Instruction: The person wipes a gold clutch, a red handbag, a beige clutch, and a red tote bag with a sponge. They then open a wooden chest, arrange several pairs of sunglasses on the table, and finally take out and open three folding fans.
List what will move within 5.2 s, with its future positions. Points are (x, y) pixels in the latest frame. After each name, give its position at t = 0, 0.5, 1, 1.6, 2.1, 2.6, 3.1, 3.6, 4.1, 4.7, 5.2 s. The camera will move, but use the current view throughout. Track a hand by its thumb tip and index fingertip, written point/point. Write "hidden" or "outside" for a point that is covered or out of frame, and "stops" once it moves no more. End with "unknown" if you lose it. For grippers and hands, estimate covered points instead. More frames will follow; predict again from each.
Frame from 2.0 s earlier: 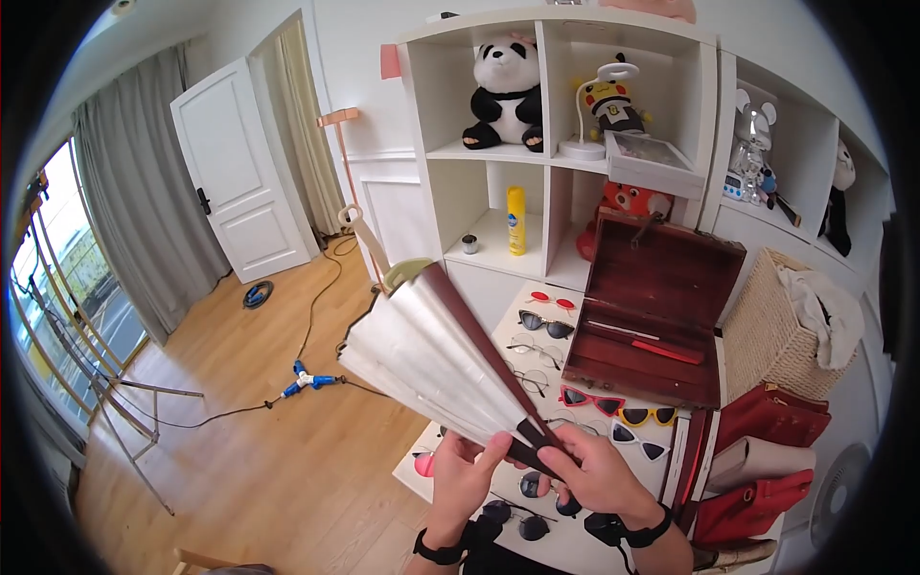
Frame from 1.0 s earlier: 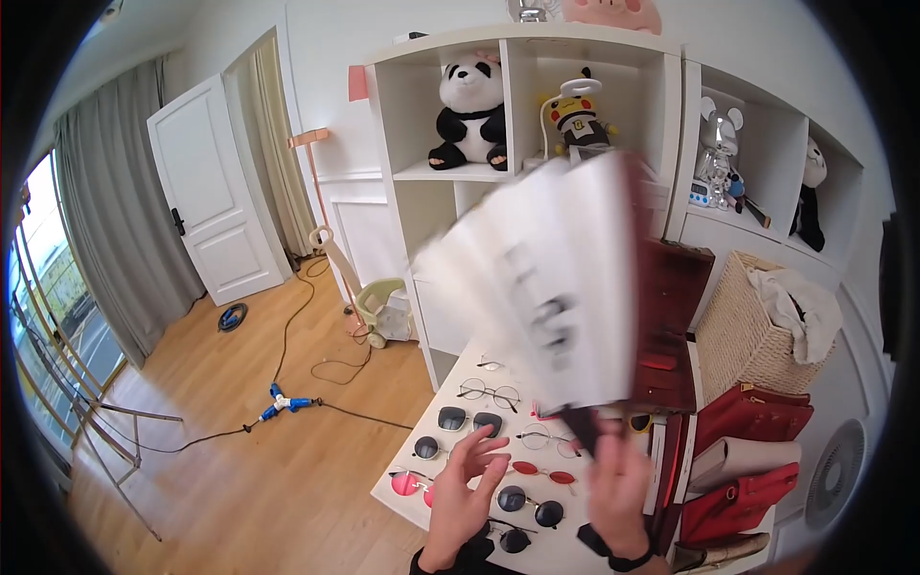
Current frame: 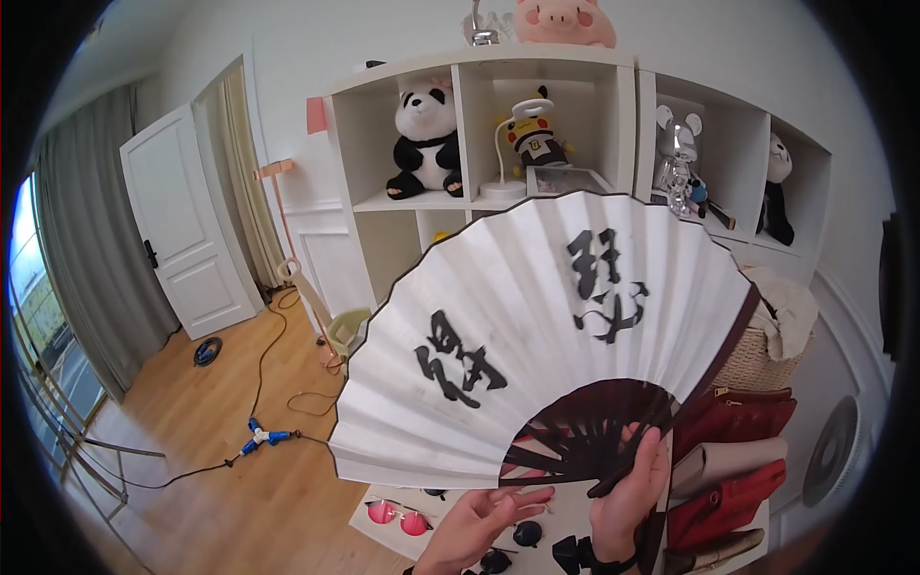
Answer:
white folding fan with black calligraphy: (543, 342) (523, 369) (539, 355) (524, 379) (528, 384) (526, 385) (526, 397) (532, 401) (520, 403) (516, 399) (525, 406)
left hand: (509, 488)/(529, 473) (473, 477)/(492, 472) (491, 489)/(505, 480) (556, 508)/(548, 491) (560, 510)/(550, 492) (553, 509)/(532, 484) (553, 505)/(544, 487) (562, 520)/(553, 498) (574, 520)/(565, 501) (561, 517)/(554, 509) (561, 517)/(551, 506)
right hand: (656, 431)/(634, 425) (616, 460)/(599, 459) (633, 462)/(623, 453) (607, 479)/(606, 474) (581, 485)/(609, 464) (589, 479)/(610, 456) (590, 482)/(604, 472) (584, 491)/(601, 477) (578, 495)/(592, 482) (562, 507)/(578, 488) (556, 510)/(574, 495)

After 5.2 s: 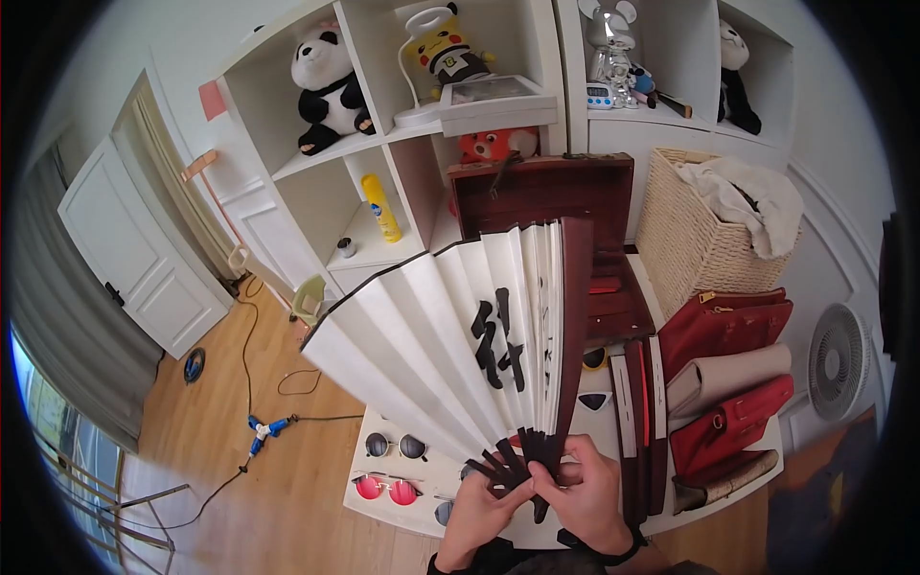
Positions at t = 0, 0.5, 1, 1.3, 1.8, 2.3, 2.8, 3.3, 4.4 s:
white folding fan with black calligraphy: (471, 352) (463, 353) (515, 353) (515, 352) (516, 368) (486, 387) (484, 408) (524, 414) (548, 458)
left hand: (539, 475)/(528, 461) (532, 473)/(522, 468) (511, 466)/(506, 463) (522, 463)/(516, 456) (528, 470)/(524, 459) (483, 458)/(467, 438) (492, 462)/(469, 441) (510, 479)/(493, 470) (513, 479)/(504, 485)
right hand: (531, 469)/(549, 449) (531, 469)/(541, 437) (545, 476)/(553, 439) (541, 475)/(546, 439) (540, 472)/(547, 452) (537, 489)/(540, 461) (531, 489)/(530, 468) (539, 496)/(539, 479) (535, 496)/(543, 460)

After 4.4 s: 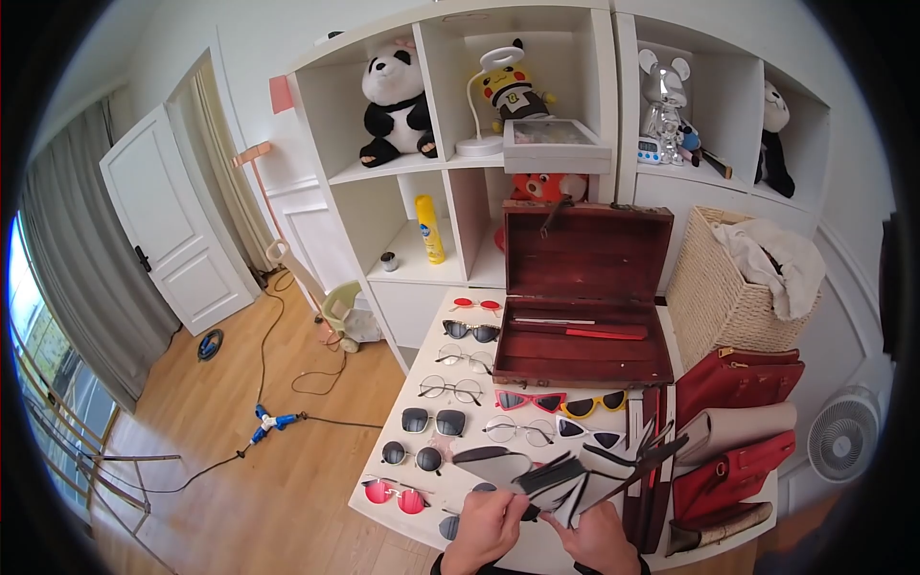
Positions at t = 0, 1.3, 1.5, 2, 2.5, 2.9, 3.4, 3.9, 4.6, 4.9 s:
white folding fan with black calligraphy: (563, 482) (546, 435) (544, 433) (547, 441) (562, 454) (560, 449) (559, 458) (561, 481) (572, 473) (552, 486)
left hand: (528, 497)/(518, 503) (532, 491)/(498, 455) (535, 486)/(488, 444) (554, 493)/(526, 464) (551, 495)/(531, 472) (555, 499)/(547, 474) (558, 509)/(550, 489) (551, 510)/(549, 501) (558, 502)/(551, 489) (548, 503)/(547, 493)
right hand: (547, 515)/(560, 481) (602, 482)/(629, 429) (610, 488)/(627, 438) (579, 494)/(585, 459) (585, 492)/(594, 465) (594, 490)/(607, 446) (596, 495)/(596, 466) (577, 519)/(584, 484) (570, 524)/(573, 489) (547, 528)/(566, 491)

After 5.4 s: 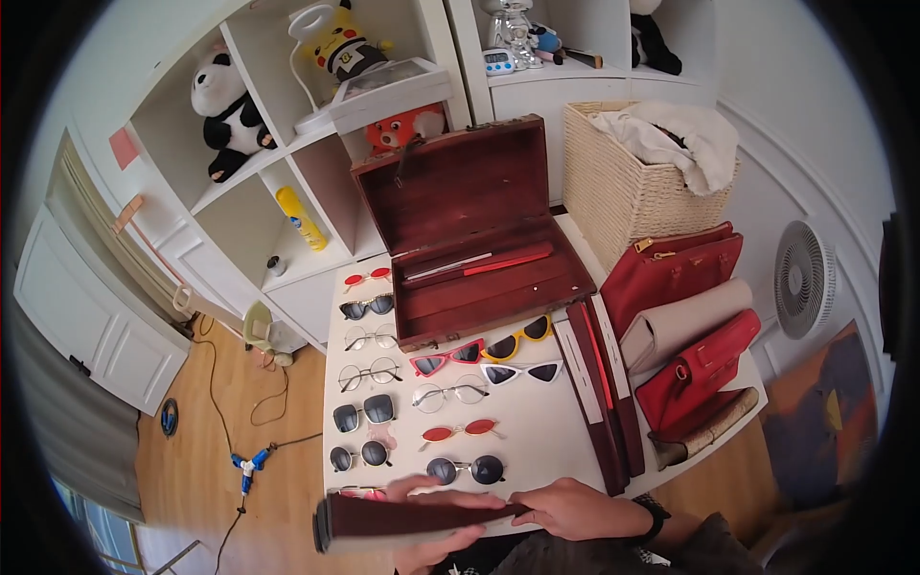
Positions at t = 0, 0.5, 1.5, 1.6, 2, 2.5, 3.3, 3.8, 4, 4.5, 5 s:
white folding fan with black calligraphy: (410, 520) (416, 534) (406, 555) (403, 565) (409, 526) (491, 408) (428, 511) (491, 441) (585, 371) (577, 398) (560, 399)
left hand: (484, 523)/(475, 488) (273, 551)/(302, 541) outside/(417, 507) outside/(464, 512) (478, 508)/(468, 513) (516, 473)/(489, 467) (310, 500)/(315, 470) (374, 461)/(357, 446) (513, 469)/(499, 450) (585, 475)/(576, 440) (566, 480)/(567, 445)
right hand: (512, 523)/(512, 509) (547, 496)/(534, 485) (516, 515)/(492, 494) (500, 524)/(485, 500) (502, 523)/(490, 507) (511, 485)/(506, 475) (534, 518)/(531, 504) (581, 495)/(584, 480) (613, 458)/(624, 446) (587, 479)/(604, 475) (573, 472)/(587, 452)

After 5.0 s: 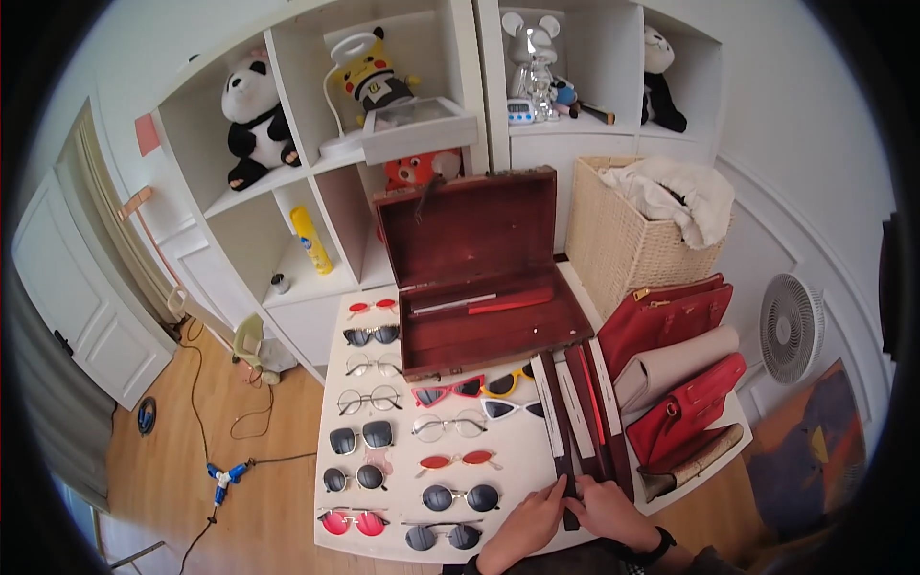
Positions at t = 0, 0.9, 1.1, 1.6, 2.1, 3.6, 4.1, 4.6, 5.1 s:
red folding fan: (484, 306) (487, 307) (487, 307) (487, 305) (485, 310) (347, 390) (350, 389) (349, 373) (369, 375)
left hand: (560, 508)/(561, 476) (537, 523)/(537, 491) (522, 519)/(519, 485) (506, 513)/(499, 482) (482, 508)/(474, 473) (441, 485)/(433, 467) (428, 497)/(403, 487) (438, 503)/(397, 481) (443, 496)/(423, 484)
right hand: (567, 501)/(580, 483) (489, 317)/(485, 306) (484, 330)/(477, 315) (490, 344)/(484, 330) (486, 304)/(488, 301) (478, 445)/(448, 458) (517, 391)/(487, 384) (541, 387)/(520, 372) (500, 434)/(508, 404)

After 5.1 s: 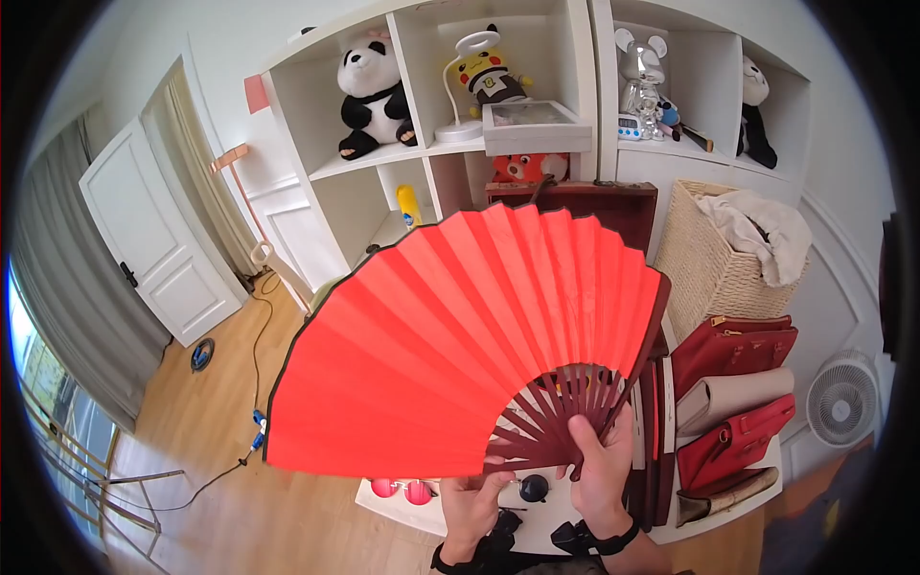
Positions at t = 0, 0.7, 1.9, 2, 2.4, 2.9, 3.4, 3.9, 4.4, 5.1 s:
red folding fan: (474, 345) (488, 343) (481, 365) (475, 365) (463, 383) (506, 395) (441, 497) (484, 527) (590, 476) (672, 415)
left hand: (511, 471)/(496, 457) (502, 461)/(492, 432) (516, 469)/(510, 437) (518, 470)/(511, 439) (530, 477)/(525, 441) (543, 482)/(536, 457) (511, 498)/(489, 467) (390, 560)/(409, 502) unknown
right hand: (581, 419)/(592, 394) (544, 458)/(576, 413) (529, 484)/(540, 463) (528, 487)/(537, 466) (520, 505)/(531, 471) (546, 490)/(552, 473) (550, 502)/(551, 489) (526, 534)/(528, 514) unknown

